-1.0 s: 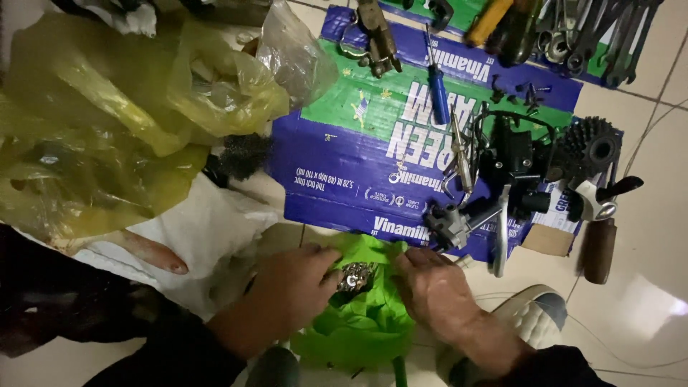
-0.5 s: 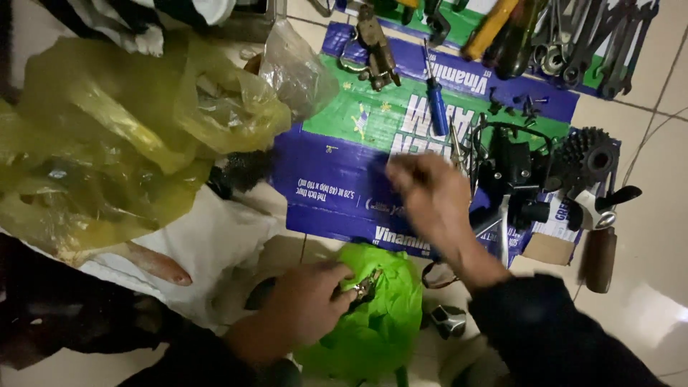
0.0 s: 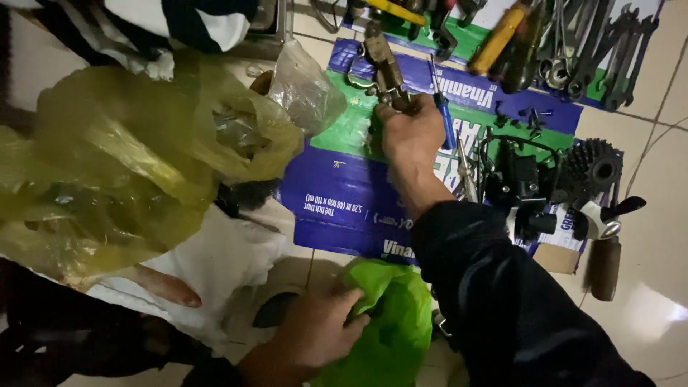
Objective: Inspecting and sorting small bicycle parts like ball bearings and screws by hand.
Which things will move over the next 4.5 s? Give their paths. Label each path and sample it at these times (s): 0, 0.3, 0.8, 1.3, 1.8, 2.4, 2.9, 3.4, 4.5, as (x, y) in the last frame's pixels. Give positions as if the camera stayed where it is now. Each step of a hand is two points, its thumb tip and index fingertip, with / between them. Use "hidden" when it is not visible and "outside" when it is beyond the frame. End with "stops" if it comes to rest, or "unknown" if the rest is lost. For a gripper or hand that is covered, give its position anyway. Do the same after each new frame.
green plastic bag of small metal parts: (382, 320) (382, 321) (371, 329) (380, 329) (377, 331) (377, 330) (368, 330) (378, 337) (326, 188)
left hand: (369, 319)/(363, 300) (370, 320)/(362, 304) (361, 297)/(354, 304) (370, 310)/(366, 308) (367, 308)/(364, 303) (368, 307)/(365, 304) (358, 294)/(356, 290) (376, 300)/(379, 296) (375, 308)/(388, 270)
right hand: (379, 107)/(394, 104) (386, 110)/(390, 108) (389, 337)/(388, 332) (434, 242)/(435, 239) (413, 226)/(414, 224) (408, 203)/(402, 201) (402, 304)/(386, 310) (409, 194)/(418, 172) (428, 199)/(425, 190)

